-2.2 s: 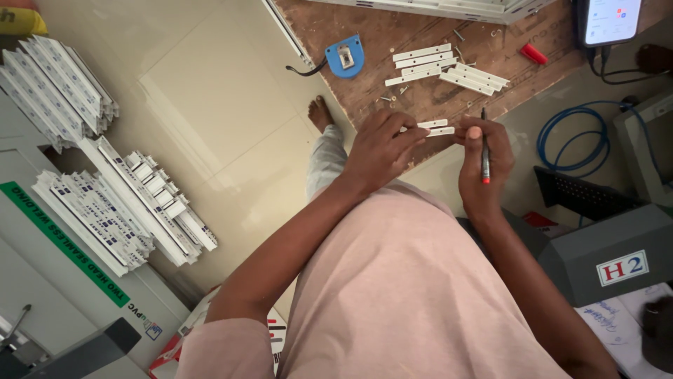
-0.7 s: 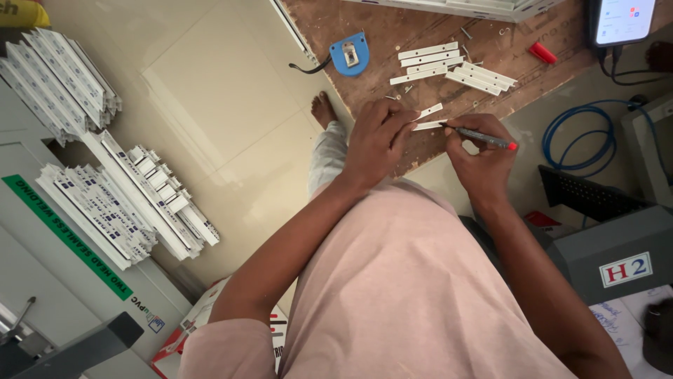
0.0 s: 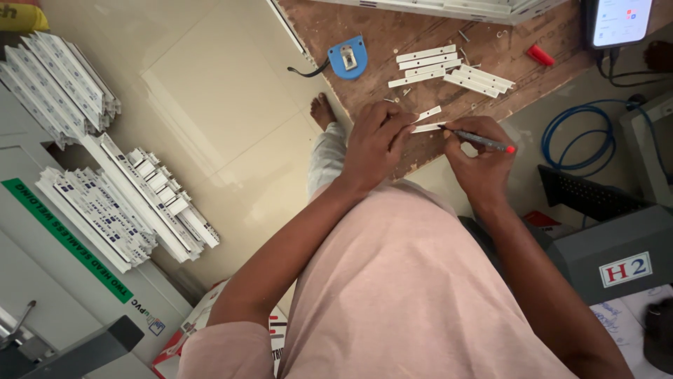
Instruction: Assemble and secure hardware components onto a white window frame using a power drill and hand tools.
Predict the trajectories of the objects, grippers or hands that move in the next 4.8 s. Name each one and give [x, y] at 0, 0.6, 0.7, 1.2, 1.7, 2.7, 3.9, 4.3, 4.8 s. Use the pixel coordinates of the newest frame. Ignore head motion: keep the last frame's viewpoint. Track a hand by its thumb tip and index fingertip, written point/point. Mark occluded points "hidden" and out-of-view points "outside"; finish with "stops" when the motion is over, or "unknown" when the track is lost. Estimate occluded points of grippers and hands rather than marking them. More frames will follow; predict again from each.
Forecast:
grey marker pen with red end: [477, 138] [487, 138] [495, 136] [497, 138] [494, 136] [479, 142] [492, 139] [500, 144] [521, 139]
short white plastic strip with holes: [424, 115] [426, 117] [428, 118] [430, 123] [430, 123] [429, 124] [430, 126] [432, 127] [428, 54]
left hand: [413, 130]/[414, 117] [413, 132]/[415, 118] [416, 129]/[417, 114] [428, 143]/[429, 117] [425, 140]/[430, 118] [425, 138]/[430, 120] [426, 141]/[431, 120] [417, 132]/[426, 122] [405, 68]/[420, 39]
right hand: [449, 133]/[451, 126] [453, 135]/[459, 127] [458, 130]/[464, 125] [467, 126]/[475, 120] [464, 124]/[474, 117] [448, 135]/[455, 126] [460, 127]/[473, 123] [470, 132]/[483, 125] [490, 122]/[504, 117]

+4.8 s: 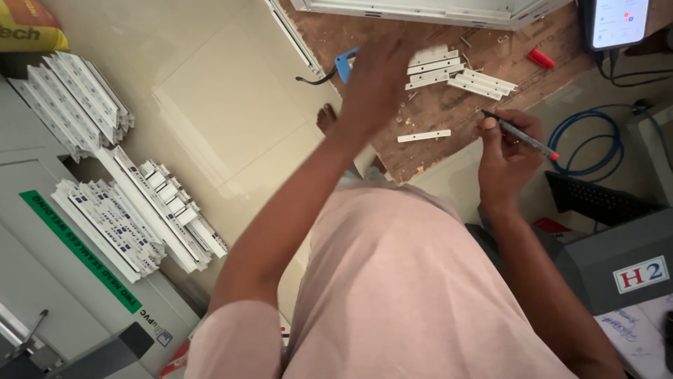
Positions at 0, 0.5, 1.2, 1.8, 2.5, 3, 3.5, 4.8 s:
grey marker pen with red end: [519, 135] [507, 129] [478, 138] [466, 145] [468, 143] [468, 144] [478, 145] [467, 136]
short white plastic strip with holes: [424, 55] [414, 35] [405, 28] stops
short white plastic strip with holes: [474, 89] [474, 89] [439, 114] [430, 120] [428, 121] stops
left hand: [402, 69]/[416, 41] [399, 48]/[408, 27] [429, 143]/[443, 99] [421, 137]/[432, 116] [421, 135]/[428, 109] stops
right hand: [488, 120]/[502, 114] [494, 109]/[502, 99] [468, 127]/[471, 111] [455, 131]/[454, 117] [454, 128]/[457, 116] [451, 126]/[457, 117] [450, 131]/[455, 119] [444, 132]/[444, 122]

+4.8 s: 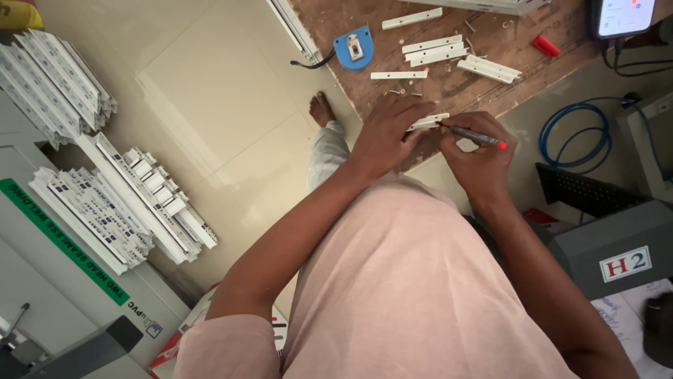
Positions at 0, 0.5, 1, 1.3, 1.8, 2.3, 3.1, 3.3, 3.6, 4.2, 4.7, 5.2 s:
grey marker pen with red end: [472, 135] [492, 129] [494, 97] [516, 107] [526, 134] [514, 122] [480, 146] [476, 145] [478, 146] [476, 147] [479, 152] [475, 147]
short white plastic strip with holes: [427, 119] [430, 120] [430, 126] [430, 45] [437, 31] [423, 28] stops
short white plastic strip with holes: [399, 75] [399, 75] [399, 75] [399, 75] [399, 75] [422, 88] [445, 122] [442, 128] [441, 128] [439, 127] [433, 128] [433, 129]
left hand: [422, 134]/[431, 104] [425, 136]/[434, 109] [421, 127]/[434, 110] [405, 57]/[426, 17] [416, 43]/[437, 21] [396, 95]/[416, 72] [428, 144]/[444, 113] [427, 143]/[443, 111] [427, 140]/[441, 113] stops
right hand: [449, 130]/[449, 120] [457, 120]/[463, 112] [477, 85]/[481, 78] [498, 92]/[502, 81] [506, 115]/[513, 105] [498, 111]/[503, 98] [455, 135]/[463, 123] [452, 136]/[459, 122] [454, 133]/[462, 124] [453, 133]/[461, 122] [455, 139]/[458, 130] [450, 141]/[452, 132]

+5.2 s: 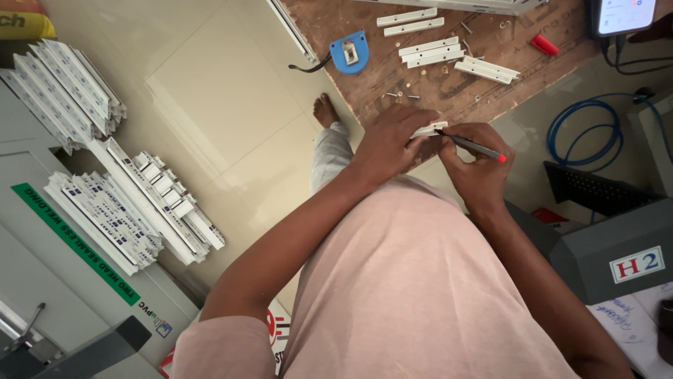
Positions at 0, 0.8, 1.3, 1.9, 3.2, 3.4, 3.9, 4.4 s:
grey marker pen with red end: [472, 145] [471, 147] [491, 143] [495, 146] [510, 121] [498, 132] [463, 138] [466, 144]
short white plastic strip with holes: [427, 127] [426, 128] [431, 129] [394, 16] [372, 12] stops
short white plastic strip with holes: [484, 73] [484, 73] [484, 73] [484, 73] [476, 94] [465, 113] [430, 129] [426, 127]
left hand: [422, 141]/[434, 114] [421, 142]/[433, 115] [419, 132]/[427, 106] [377, 25]/[392, 1] [438, 119]/[449, 106] [446, 138]/[456, 106] [417, 146]/[428, 114] [417, 142]/[423, 122]
right hand: [447, 139]/[448, 130] [446, 139]/[447, 129] [470, 125]/[473, 115] [478, 127]/[479, 119] [499, 115]/[500, 104] [489, 123]/[489, 109] [457, 130]/[449, 118] [447, 136]/[452, 124]

